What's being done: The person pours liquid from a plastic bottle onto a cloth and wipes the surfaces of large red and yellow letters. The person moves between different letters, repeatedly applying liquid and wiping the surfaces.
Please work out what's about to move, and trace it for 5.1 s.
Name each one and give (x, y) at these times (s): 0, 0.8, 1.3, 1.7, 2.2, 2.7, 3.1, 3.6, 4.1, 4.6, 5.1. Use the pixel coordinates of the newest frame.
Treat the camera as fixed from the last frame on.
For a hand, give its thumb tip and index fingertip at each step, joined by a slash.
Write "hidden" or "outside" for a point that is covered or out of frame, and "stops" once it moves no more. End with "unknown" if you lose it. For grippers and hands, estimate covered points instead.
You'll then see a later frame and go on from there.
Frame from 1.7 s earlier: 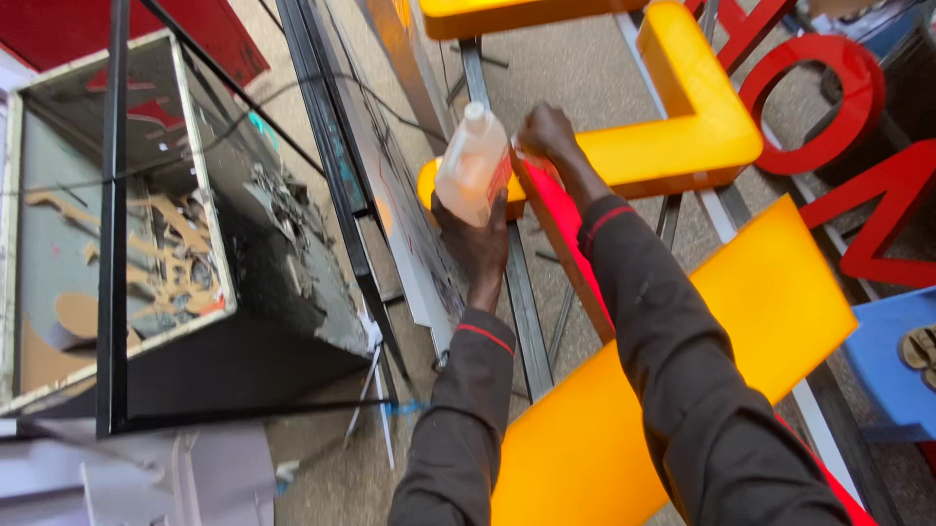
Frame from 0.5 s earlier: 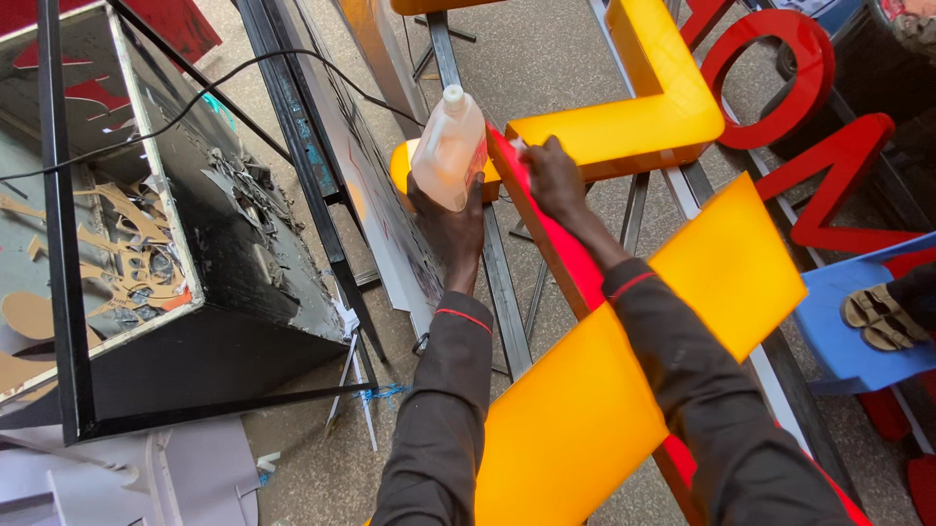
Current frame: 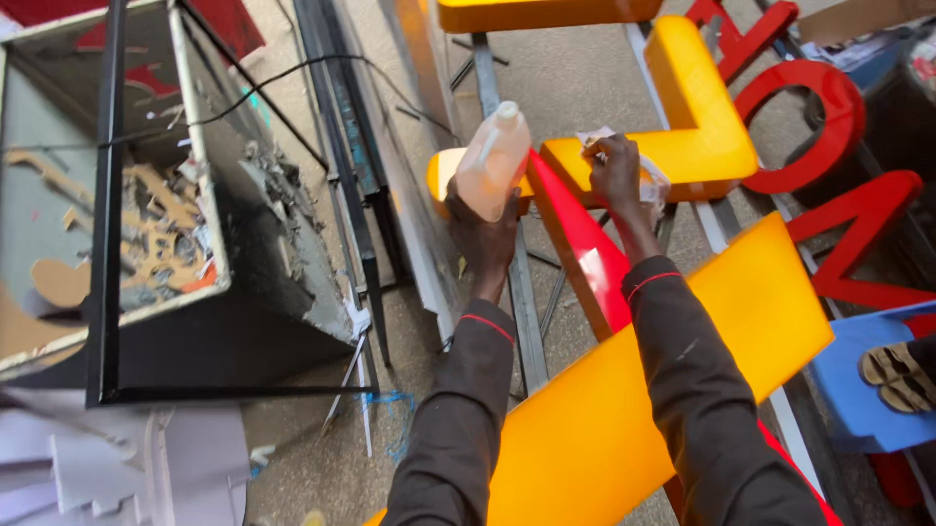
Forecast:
small whitish cloth: (622, 155) (575, 82) (610, 153) (605, 148) (612, 157) (607, 162) (612, 158) (566, 164) (612, 161) (607, 155) (609, 169)
right hand: (576, 150)/(573, 146) (591, 68)/(571, 46) (539, 135)/(538, 135) (539, 138)/(537, 138) (535, 136)/(537, 131) (544, 152)/(544, 154) (543, 139)/(537, 143) stops

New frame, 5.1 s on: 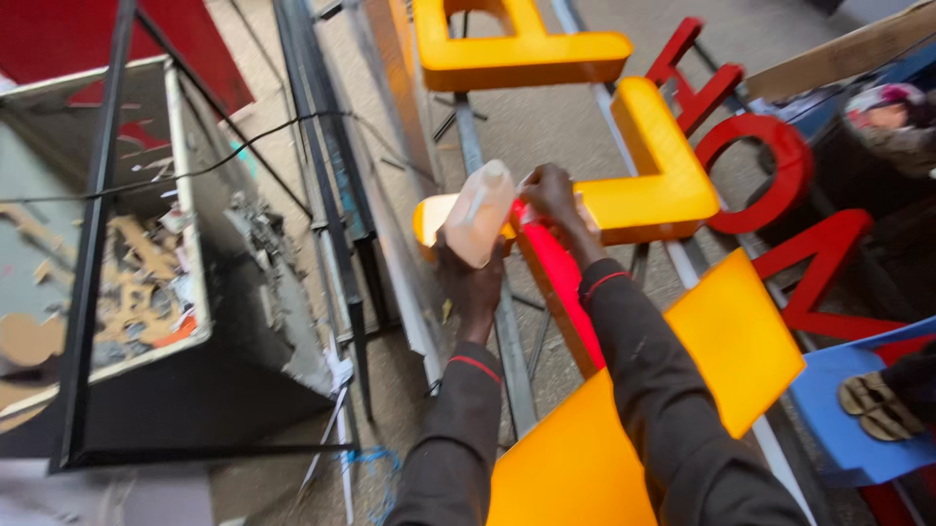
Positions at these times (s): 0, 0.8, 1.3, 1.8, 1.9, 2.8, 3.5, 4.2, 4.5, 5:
translucent white plastic bottle: (480, 213) (478, 212) (477, 213) (478, 212) (480, 211) (480, 214) (479, 212) (478, 212) (481, 210) (521, 243)
small whitish cloth: (581, 212) (577, 212) (535, 205) (578, 215) (582, 214) (533, 199) (617, 188) (574, 230) (640, 286) (771, 359)
left hand: (507, 234)/(439, 222) (508, 233)/(438, 216) (504, 234)/(437, 219) (507, 231)/(437, 214) (511, 231)/(439, 212) (509, 236)/(440, 219) (506, 236)/(440, 219) (505, 232)/(436, 213) (508, 228)/(440, 215) (561, 270)/(476, 225)
right hand: (516, 190)/(513, 185) (513, 184)/(512, 183) (520, 194)/(515, 189) (516, 184)/(512, 184) (522, 197)/(521, 193) (530, 208)/(528, 207) (613, 187)/(610, 184) (549, 238)/(566, 238) (641, 265)/(638, 249) (811, 332)/(804, 317)

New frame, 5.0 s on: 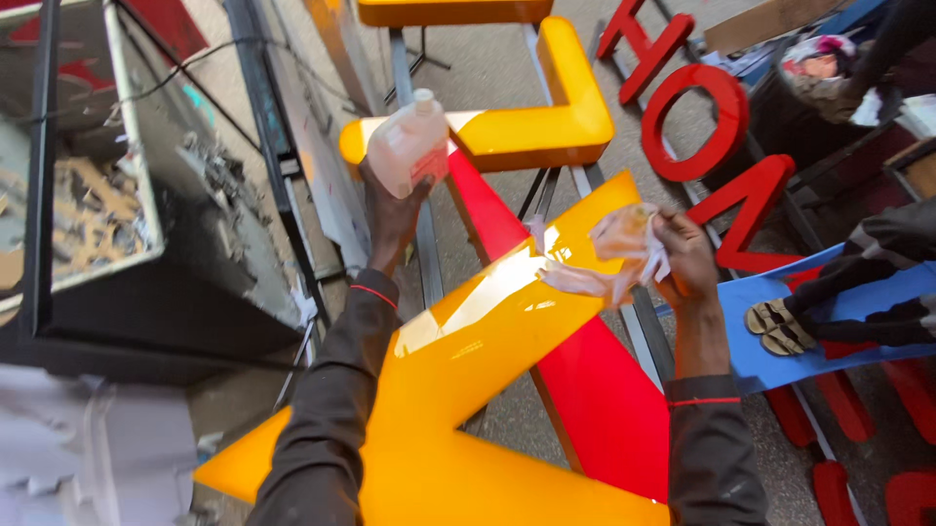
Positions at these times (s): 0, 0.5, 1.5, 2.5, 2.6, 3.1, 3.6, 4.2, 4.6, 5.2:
translucent white plastic bottle: (408, 145) (378, 314) (461, 249) (430, 245) (430, 248) (425, 246) (430, 247) (425, 245) (431, 250) (433, 249)
small whitish cloth: (623, 248) (518, 255) (519, 223) (544, 231) (536, 220) (500, 210) (501, 214) (496, 198) (485, 177) (494, 181)
left hand: (442, 168)/(370, 129) (412, 352)/(345, 315) (479, 290)/(431, 254) (449, 276)/(397, 254) (450, 279)/(400, 255) (443, 277)/(400, 257) (445, 280)/(404, 257) (446, 277)/(402, 257) (449, 281)/(402, 257) (449, 278)/(410, 257)
right hand: (651, 224)/(648, 213) (500, 281)/(491, 269) (512, 226)/(504, 224) (483, 187)/(481, 186) (475, 176)/(470, 176) (496, 212)/(490, 203) (495, 210)/(489, 200) (480, 193)/(479, 188) (470, 177)/(468, 172) (466, 180)/(471, 174)

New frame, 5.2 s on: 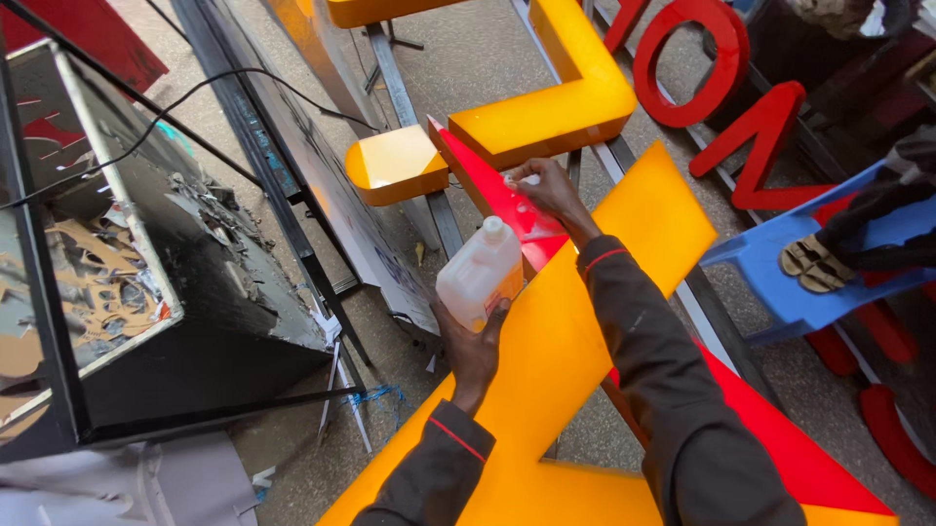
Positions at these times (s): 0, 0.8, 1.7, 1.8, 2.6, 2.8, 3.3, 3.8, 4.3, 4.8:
small whitish cloth: (526, 183) (553, 211) (533, 183) (520, 176) (518, 177) (530, 187) (529, 185) (500, 168) (564, 220) (454, 141)
right hand: (496, 188)/(499, 179) (525, 213)/(525, 206) (514, 194)/(518, 192) (494, 188)/(498, 182) (498, 184)/(499, 179) (511, 195)/(513, 190) (507, 200)/(506, 194) (469, 176)/(477, 165) (534, 254)/(538, 250) (445, 150)/(445, 150)

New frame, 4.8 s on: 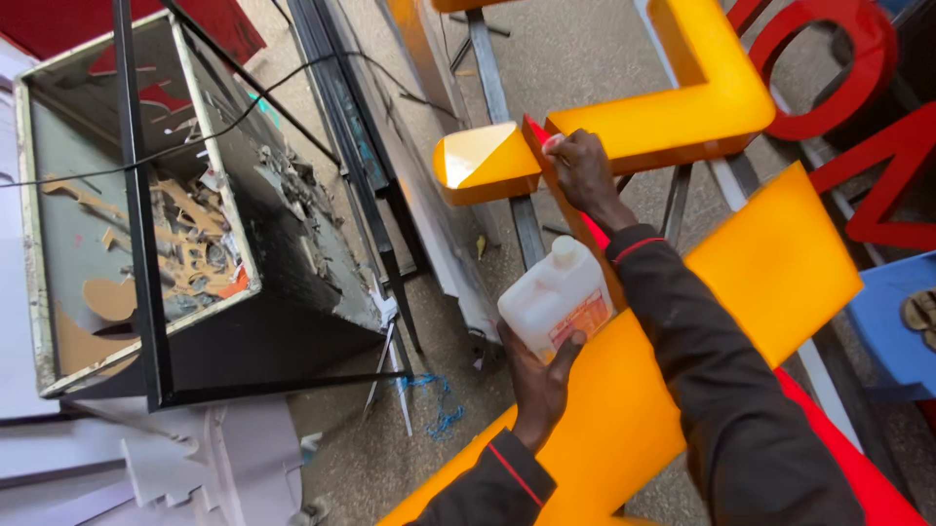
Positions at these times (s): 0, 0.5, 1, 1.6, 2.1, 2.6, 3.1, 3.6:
translucent white plastic bottle: (557, 300) (552, 290) (563, 316) (367, 462) (370, 499) (363, 429) (477, 343) (484, 357)
small whitish cloth: (554, 145) (635, 214) (747, 321) (591, 350) (561, 392) (698, 305) (598, 383) (644, 339)
left hand: (582, 337)/(524, 302) (577, 329)/(520, 299) (586, 368)/(527, 319) (415, 505)/(359, 470) outside/(340, 514) (395, 477)/(344, 427) (485, 397)/(458, 341) (502, 408)/(472, 356)
right hand: (542, 154)/(542, 154) (617, 240)/(612, 232) (677, 342)/(689, 313) (553, 414)/(548, 371) (525, 458)/(489, 422) (650, 326)/(646, 309) (542, 397)/(547, 397) (593, 345)/(592, 347)

